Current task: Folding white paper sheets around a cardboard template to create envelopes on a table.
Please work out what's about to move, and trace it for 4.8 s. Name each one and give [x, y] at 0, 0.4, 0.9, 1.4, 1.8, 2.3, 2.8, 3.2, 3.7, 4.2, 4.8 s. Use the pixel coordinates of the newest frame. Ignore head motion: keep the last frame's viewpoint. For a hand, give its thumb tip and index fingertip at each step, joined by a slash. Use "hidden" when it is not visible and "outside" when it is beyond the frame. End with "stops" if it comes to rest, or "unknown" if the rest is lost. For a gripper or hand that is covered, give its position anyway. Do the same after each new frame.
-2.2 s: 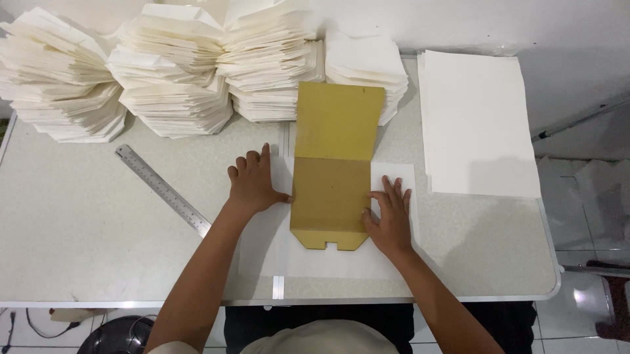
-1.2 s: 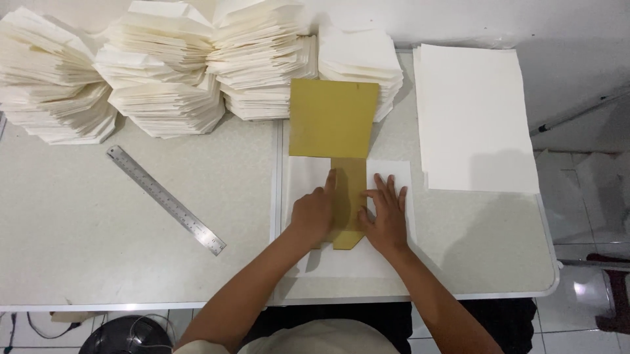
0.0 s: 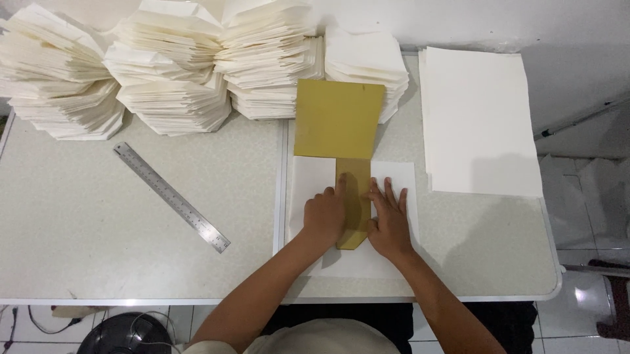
left hand: [333, 219]/[340, 179] [337, 221]/[339, 179] [326, 217]/[323, 189] [342, 211]/[338, 182] [348, 209]/[343, 180] [349, 209]/[342, 179] [351, 207]/[345, 178] [344, 197]/[340, 171] [320, 178]/[327, 163] [319, 186]/[309, 160] [320, 252]/[316, 216]
right hand: [377, 216]/[364, 195] [377, 218]/[364, 196] [376, 220]/[362, 199] [375, 218]/[363, 198] [374, 217]/[362, 196] [377, 215]/[364, 188] [366, 220]/[358, 185] [343, 220]/[364, 181] [335, 220]/[355, 182] stops

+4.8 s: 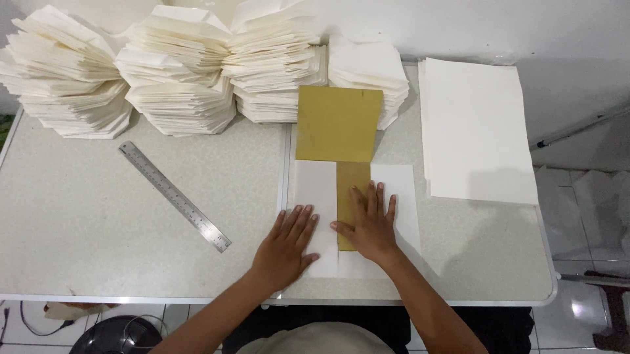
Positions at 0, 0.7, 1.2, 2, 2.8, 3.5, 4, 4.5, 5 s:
white paper sheet: [348, 221] [347, 222] [346, 221] [346, 220] [336, 222] stops
left hand: [318, 254]/[315, 219] [296, 275]/[302, 195] [338, 225]/[324, 188] [341, 215]/[332, 185] [338, 214]/[334, 187] [329, 211]/[331, 185] [342, 226]/[337, 191] [346, 241]/[337, 189] [348, 239]/[338, 190]
right hand: [332, 221]/[353, 188] [332, 221]/[352, 189] [334, 221]/[352, 189] [371, 210]/[412, 172] [345, 189]/[338, 153] [335, 207]/[329, 173] [346, 234]/[338, 200] [367, 279]/[350, 270] [360, 248]/[370, 214]

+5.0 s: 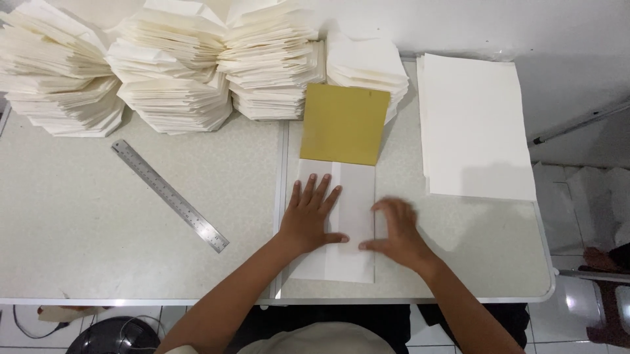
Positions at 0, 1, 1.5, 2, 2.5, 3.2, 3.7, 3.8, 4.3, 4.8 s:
mustard-yellow cardboard template: [339, 156] [339, 156] [339, 156] [340, 156] [337, 179] [337, 180] [343, 167] stops
white paper sheet: [336, 221] [335, 220] [335, 220] [335, 221] [336, 232] [334, 237] [339, 224] stops
left hand: [349, 236]/[338, 188] [346, 252]/[337, 187] [341, 262]/[338, 188] [342, 261]/[339, 188] [344, 264]/[326, 193] [323, 213]/[311, 179] [341, 175]/[342, 153] stops
right hand: [360, 246]/[371, 211] [350, 253]/[375, 183] [360, 277]/[369, 200] [367, 161]/[395, 130] [370, 193]/[361, 191] [375, 194]/[365, 195] [362, 242]/[351, 233] [347, 280]/[329, 267] [328, 282]/[325, 255] [325, 281]/[324, 252]

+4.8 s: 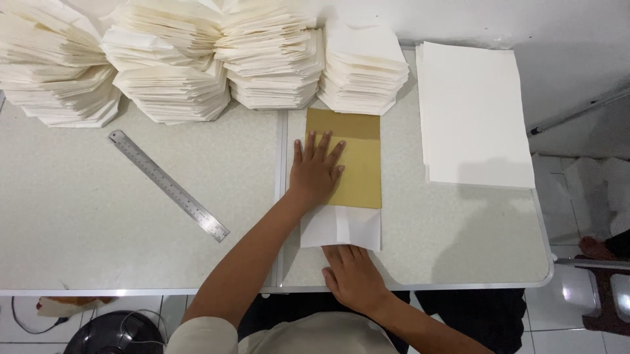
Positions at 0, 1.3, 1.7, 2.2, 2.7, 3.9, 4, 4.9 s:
left hand: [340, 166]/[339, 142] [342, 174]/[337, 150] [345, 190]/[345, 184] [346, 181]/[351, 178] [346, 176]/[349, 178] [340, 175]/[326, 168] [340, 176]/[324, 165] [342, 162]/[324, 160]
right hand: [326, 272]/[324, 243] [342, 236]/[342, 217] [347, 232]/[343, 214] [345, 252]/[341, 228] [336, 260]/[334, 238] [350, 182]/[361, 180] [349, 180]/[361, 176] [344, 162]/[363, 160]

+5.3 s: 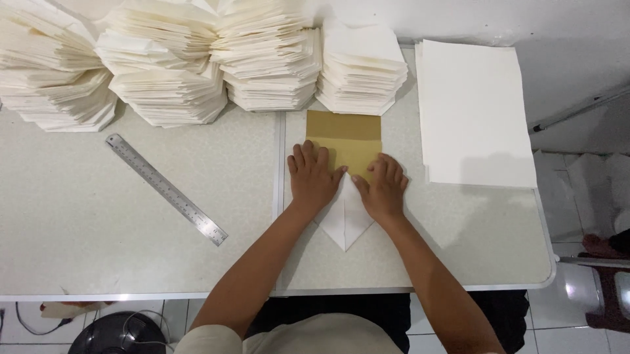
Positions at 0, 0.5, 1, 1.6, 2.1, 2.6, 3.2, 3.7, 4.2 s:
left hand: [344, 167]/[323, 161] [345, 166]/[327, 151] [344, 167]/[327, 151] [340, 169]/[324, 146] [344, 170]/[322, 144] [345, 170]/[321, 143] [333, 196]/[328, 190] [330, 193]/[323, 191] [321, 196]/[320, 194]
right hand: [355, 175]/[369, 171] [357, 220]/[376, 197] [349, 244]/[362, 197] [314, 215]/[338, 166] [334, 256]/[332, 195] [340, 214]/[342, 181] [351, 202]/[362, 195] [355, 197]/[363, 197] [355, 197]/[357, 197]

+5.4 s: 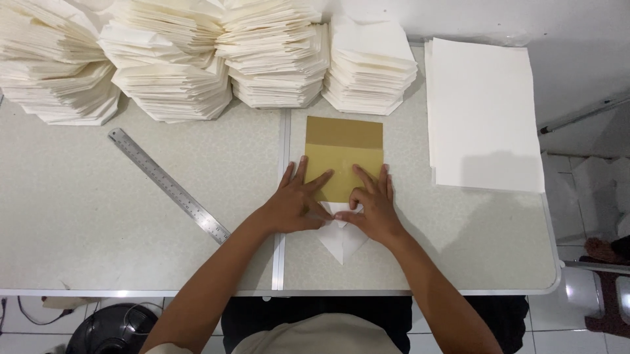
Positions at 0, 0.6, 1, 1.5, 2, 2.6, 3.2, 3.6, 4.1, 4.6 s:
mustard-yellow cardboard template: [344, 161] [344, 162] [343, 162] [344, 161] [344, 160] [344, 161] [345, 170] [340, 174] [335, 175] [335, 178]
white paper sheet: [343, 222] [342, 223] [341, 223] [342, 223] [342, 223] [342, 223] [345, 232] [347, 236] [350, 239] [347, 241]
left hand: [323, 224]/[332, 219] [324, 214]/[333, 193] [323, 211]/[332, 189] [321, 213]/[338, 201] [322, 212]/[335, 201] [325, 213]/[330, 180] [330, 219]/[341, 208] [327, 222]/[329, 208] [330, 231]/[330, 218] [309, 236]/[303, 207]
right hand: [336, 216]/[355, 211] [340, 227]/[339, 194] [350, 241]/[338, 211] [361, 229]/[361, 206] [336, 248]/[325, 223] [334, 234]/[324, 207] [351, 271]/[339, 231] [350, 271]/[339, 232] [353, 290]/[341, 234] [354, 287]/[342, 227]

